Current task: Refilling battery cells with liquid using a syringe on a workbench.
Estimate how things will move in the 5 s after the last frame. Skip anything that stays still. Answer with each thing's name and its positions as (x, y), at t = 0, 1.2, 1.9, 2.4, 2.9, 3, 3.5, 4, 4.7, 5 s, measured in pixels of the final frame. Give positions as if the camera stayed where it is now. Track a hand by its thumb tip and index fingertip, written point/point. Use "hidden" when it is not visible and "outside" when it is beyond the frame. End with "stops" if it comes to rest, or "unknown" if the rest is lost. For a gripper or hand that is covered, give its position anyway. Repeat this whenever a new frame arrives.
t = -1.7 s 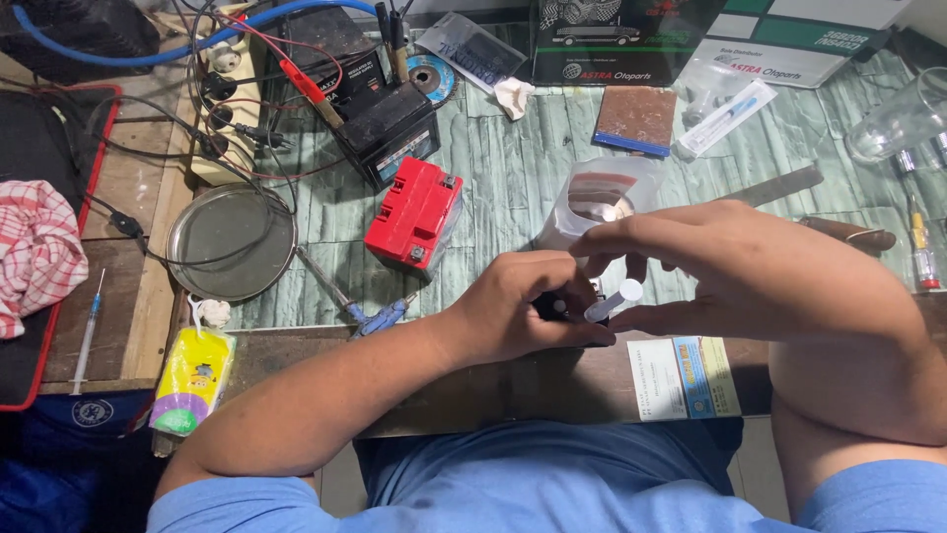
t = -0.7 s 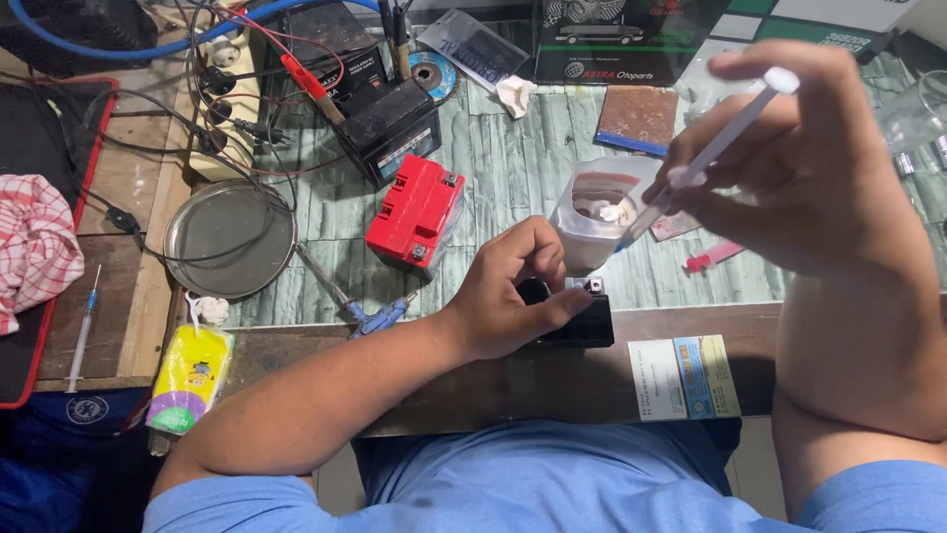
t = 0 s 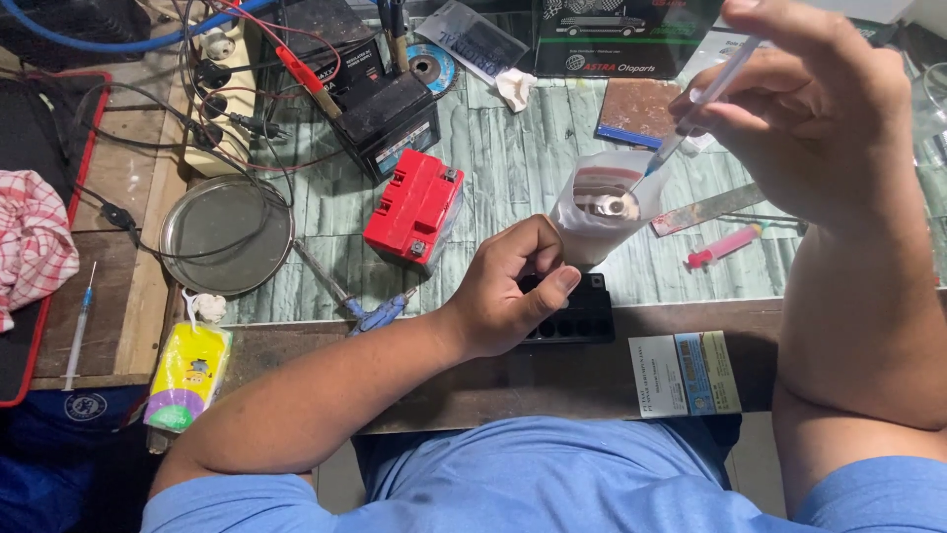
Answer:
clear syringe with white plunger and blue needle hub: (698, 107) (613, 295) (581, 302) (561, 306) (595, 315) (596, 317) (594, 312) stops
left hand: (570, 273)/(541, 274) (546, 259)/(536, 284) (556, 280)/(550, 291) (562, 322)/(570, 304) (589, 325)/(598, 321) (587, 327)/(593, 323) (580, 324)/(596, 314) (586, 320)/(596, 323) stops
right hand: (681, 123)/(727, 17) (631, 316)/(603, 289) (595, 344)/(555, 322) (601, 337)/(548, 322) (605, 327)/(579, 303) (606, 332)/(573, 311) (610, 319)/(581, 299) (608, 318)/(588, 289) (609, 316)/(614, 293) (613, 310)/(619, 288)

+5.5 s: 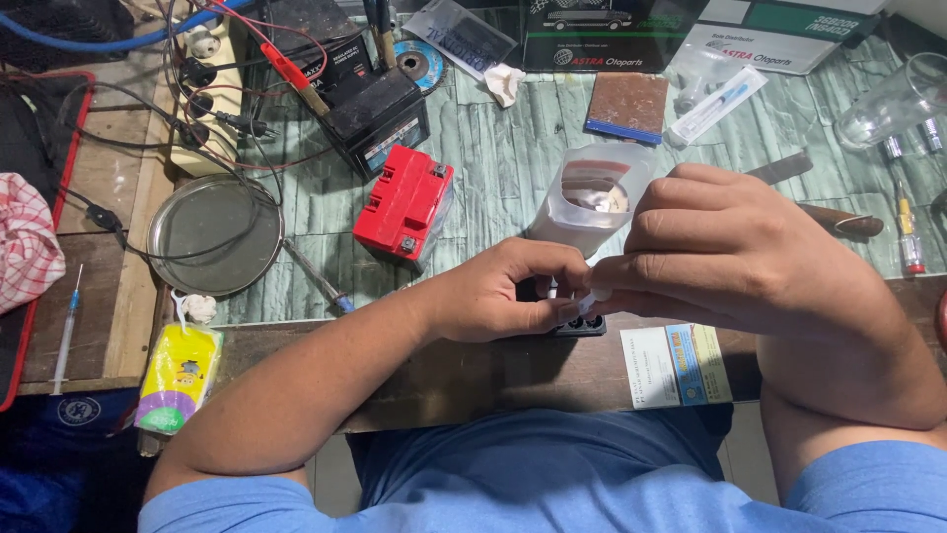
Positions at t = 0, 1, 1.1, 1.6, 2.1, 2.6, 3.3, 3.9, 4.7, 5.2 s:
clear syringe with white plunger and blue needle hub: (589, 299) (594, 296) (594, 297) (594, 296) (595, 296) (587, 297) (581, 296) (581, 299) (580, 305) (687, 211)
left hand: (576, 309)/(574, 308) (580, 310)/(582, 307) (579, 310)/(581, 308) (579, 310)/(583, 307) (577, 305)/(591, 302) (580, 303)/(577, 308) (580, 305)/(582, 309) (579, 304)/(585, 311) (575, 316)/(589, 258) (541, 263)/(528, 254)
right hand: (602, 298)/(607, 275) (607, 294)/(613, 266) (607, 294)/(613, 266) (609, 294)/(616, 262) (625, 297)/(605, 271) (608, 290)/(612, 279) (594, 294)/(608, 282) (597, 308)/(578, 285) (593, 306)/(569, 313) (789, 163)/(703, 152)

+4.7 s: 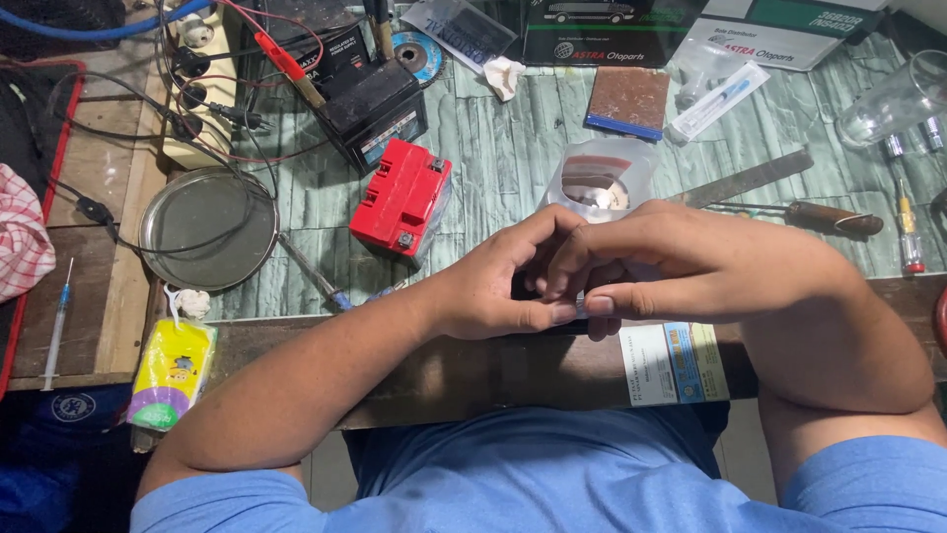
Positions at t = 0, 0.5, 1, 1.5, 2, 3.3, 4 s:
clear syringe with white plunger and blue needle hub: (580, 302) (691, 207) (710, 138) (681, 148) (678, 154) (602, 301) (570, 305)
left hand: (575, 313)/(589, 255) (541, 259)/(527, 249) (550, 277)/(526, 274) (555, 284)/(529, 277) (549, 295)/(528, 279) (542, 248)/(530, 266) (540, 258)/(553, 275)
right hand: (594, 304)/(569, 310) (799, 158)/(708, 146) (803, 75)/(737, 56) (738, 101)/(710, 68) (730, 109)/(714, 74) (634, 303)/(603, 267) (584, 329)/(573, 305)

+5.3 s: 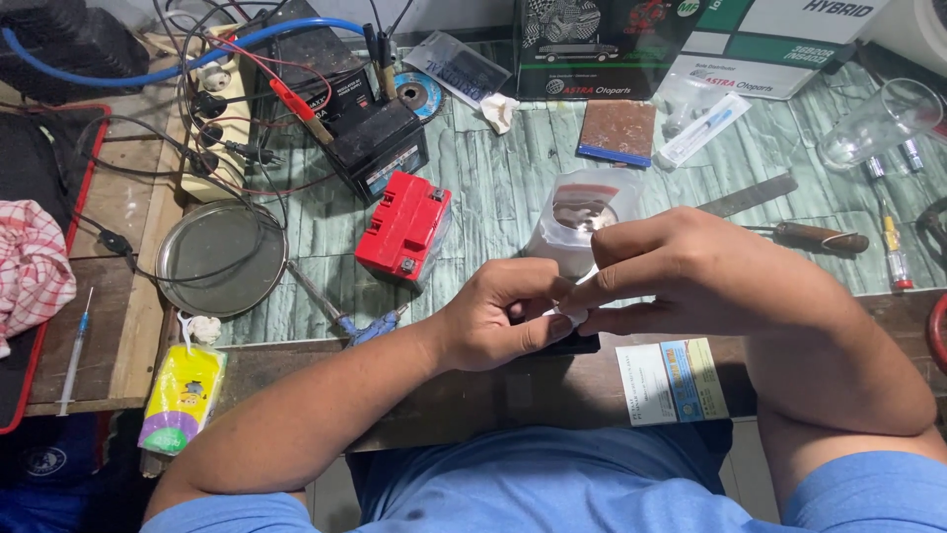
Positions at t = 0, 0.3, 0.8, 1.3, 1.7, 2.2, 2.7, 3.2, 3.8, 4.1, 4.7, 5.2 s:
clear syringe with white plunger and blue needle hub: (571, 314) (571, 313) (573, 322) (572, 323) (574, 323) (576, 320) (575, 321) (580, 319) (582, 325) (641, 276) (672, 105) (650, 117)
left hand: (566, 323)/(573, 321) (564, 323)/(568, 327) (567, 330)/(581, 317) (569, 332)/(578, 319) (570, 330)/(577, 321) (571, 330)/(580, 322) (570, 330)/(580, 322) (574, 327)/(588, 316) (549, 324)/(559, 304) (525, 281)/(512, 281) (522, 271)/(511, 282) (524, 273)/(513, 286)
right hand: (589, 327)/(566, 313) (586, 328)/(562, 316) (591, 322)/(556, 301) (589, 324)/(563, 301) (596, 322)/(575, 299) (598, 319)/(577, 298) (598, 321)/(571, 295) (595, 321)/(579, 299) (593, 337)/(579, 314) (636, 280)/(650, 274) (642, 124)/(700, 41) (632, 125)/(668, 48)

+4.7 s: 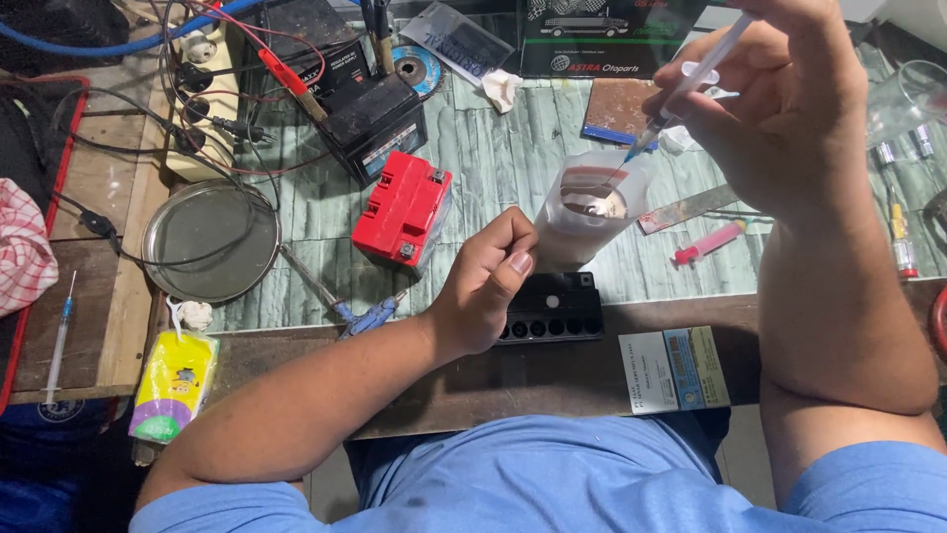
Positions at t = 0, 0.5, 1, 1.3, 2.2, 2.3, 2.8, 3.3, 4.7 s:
clear syringe with white plunger and blue needle hub: (692, 81) (669, 95) (660, 115) (656, 119) (663, 123) (694, 116) (584, 297) (564, 316) (576, 311)
left hand: (528, 258)/(516, 269) (531, 259)/(518, 273) (533, 259)/(520, 275) (534, 259)/(521, 275) (536, 261)/(521, 275) (535, 258)/(520, 275) (533, 259)/(520, 272) (534, 267)/(520, 273) (569, 311)/(577, 315)
right hand: (658, 102)/(729, 9) (648, 103)/(693, 18) (641, 115)/(676, 46) (635, 115)/(671, 63) (654, 100)/(675, 71) (701, 74)/(726, 54) (601, 302)/(590, 281) (580, 322)/(563, 310) (601, 314)/(566, 298)

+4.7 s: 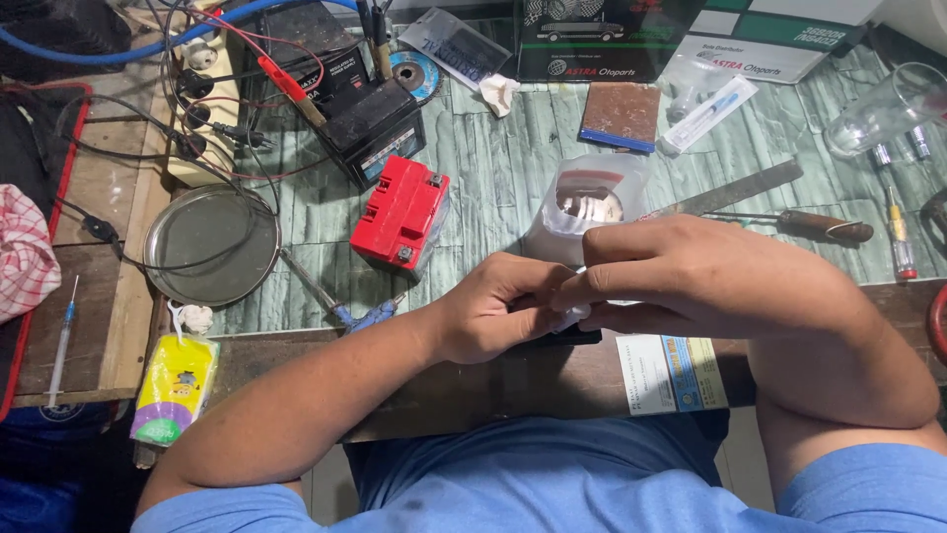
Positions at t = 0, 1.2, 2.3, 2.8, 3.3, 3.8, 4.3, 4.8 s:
left hand: (564, 315)/(572, 319) (567, 317)/(580, 314) (570, 318)/(567, 313) (571, 317)/(566, 313) (568, 318)/(567, 311) (570, 317)/(570, 312) (572, 316)/(582, 309) (572, 313)/(583, 303)
right hand: (595, 318)/(561, 302) (599, 324)/(565, 313) (591, 309)/(563, 284) (596, 311)/(577, 290) (600, 308)/(587, 283) (603, 299)/(594, 284) (609, 302)/(586, 287) (608, 304)/(592, 297)

